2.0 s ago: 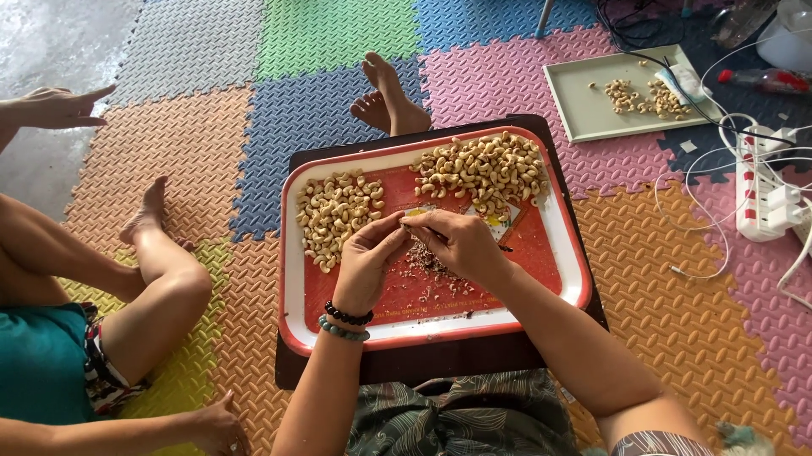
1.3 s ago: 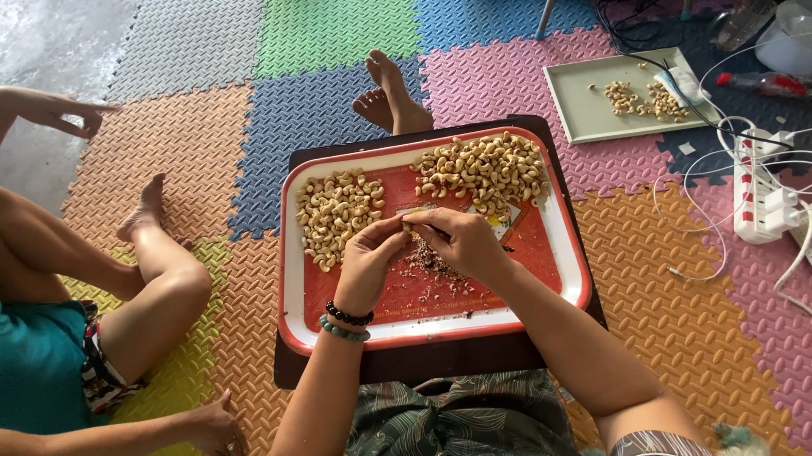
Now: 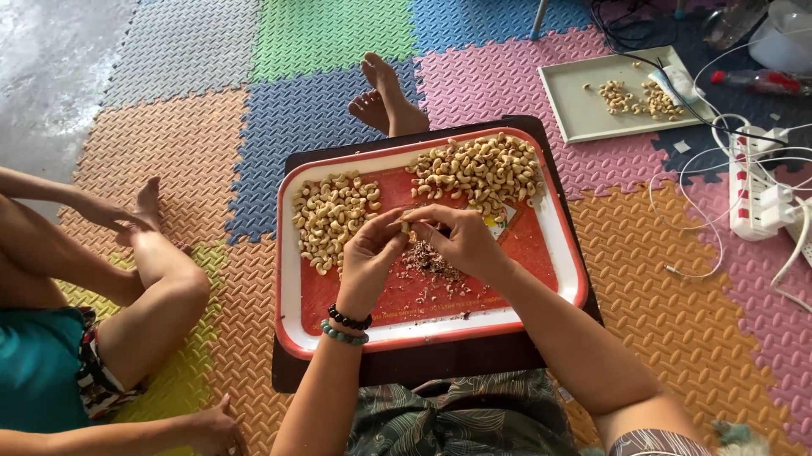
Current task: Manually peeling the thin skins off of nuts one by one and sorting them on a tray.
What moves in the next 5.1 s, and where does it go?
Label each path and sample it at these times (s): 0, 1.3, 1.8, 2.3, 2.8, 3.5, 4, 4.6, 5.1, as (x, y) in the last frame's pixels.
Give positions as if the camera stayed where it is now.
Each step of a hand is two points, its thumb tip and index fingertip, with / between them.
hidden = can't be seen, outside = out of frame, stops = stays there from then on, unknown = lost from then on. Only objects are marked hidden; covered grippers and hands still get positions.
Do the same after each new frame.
small dark-handled peeling knife: (444, 228) (460, 234) (461, 232) (446, 232) (447, 232) (442, 231) (441, 234) (460, 233) (441, 234)
left hand: (404, 236)/(397, 210) (408, 236)/(399, 219) (404, 236)/(398, 223) (408, 237)/(397, 218) (408, 237)/(398, 220) (399, 236)/(393, 213) (401, 238)/(396, 220) stops

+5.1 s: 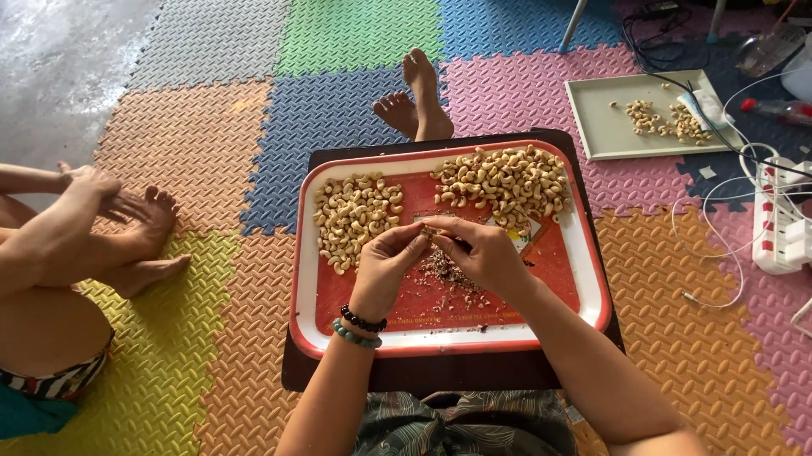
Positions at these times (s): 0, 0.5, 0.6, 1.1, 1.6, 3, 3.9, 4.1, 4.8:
small dark-handled peeling knife: (464, 241) (484, 241) (485, 241) (466, 237) (467, 235) (468, 236) (472, 232) (465, 236) (464, 243)
right hand: (436, 241)/(425, 224) (439, 236)/(426, 224) (442, 233)/(429, 221) (435, 234)/(424, 217) (439, 229)/(429, 219) (436, 235)/(428, 221) (447, 227)/(434, 210) (437, 233)/(425, 222) (433, 239)/(423, 224)

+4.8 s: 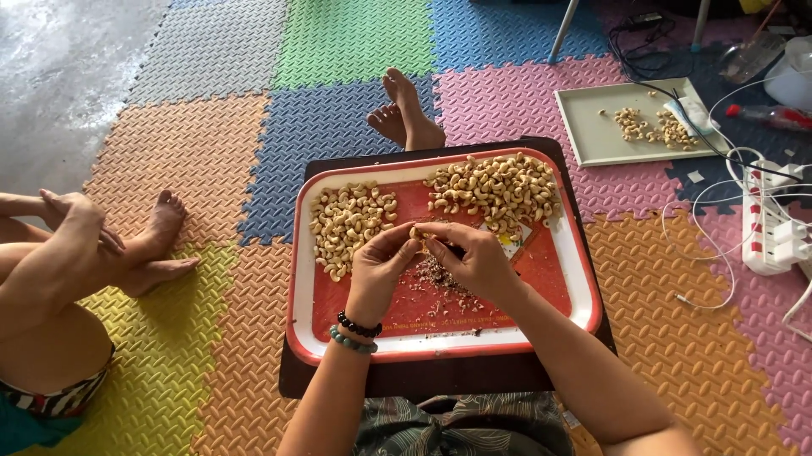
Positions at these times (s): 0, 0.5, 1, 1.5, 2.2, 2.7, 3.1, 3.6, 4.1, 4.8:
small dark-handled peeling knife: (457, 247) (457, 246) (458, 247) (462, 242) (460, 246) (518, 197) (512, 220) (460, 234) (455, 246) (473, 246)
left hand: (414, 242)/(413, 225) (416, 245)/(415, 229) (418, 247)/(418, 228) (418, 249)/(419, 231) (413, 242)/(416, 227) (387, 229)/(376, 206) (424, 249)/(426, 233) (417, 247)/(416, 227) stops
right hand: (427, 244)/(416, 229) (428, 242)/(420, 233) (428, 243)/(422, 236) (431, 238)/(423, 231) (429, 242)/(420, 230) (502, 195)/(508, 164) (474, 215)/(466, 184) (426, 246)/(433, 195) (427, 247)/(413, 227) (428, 242)/(414, 234)

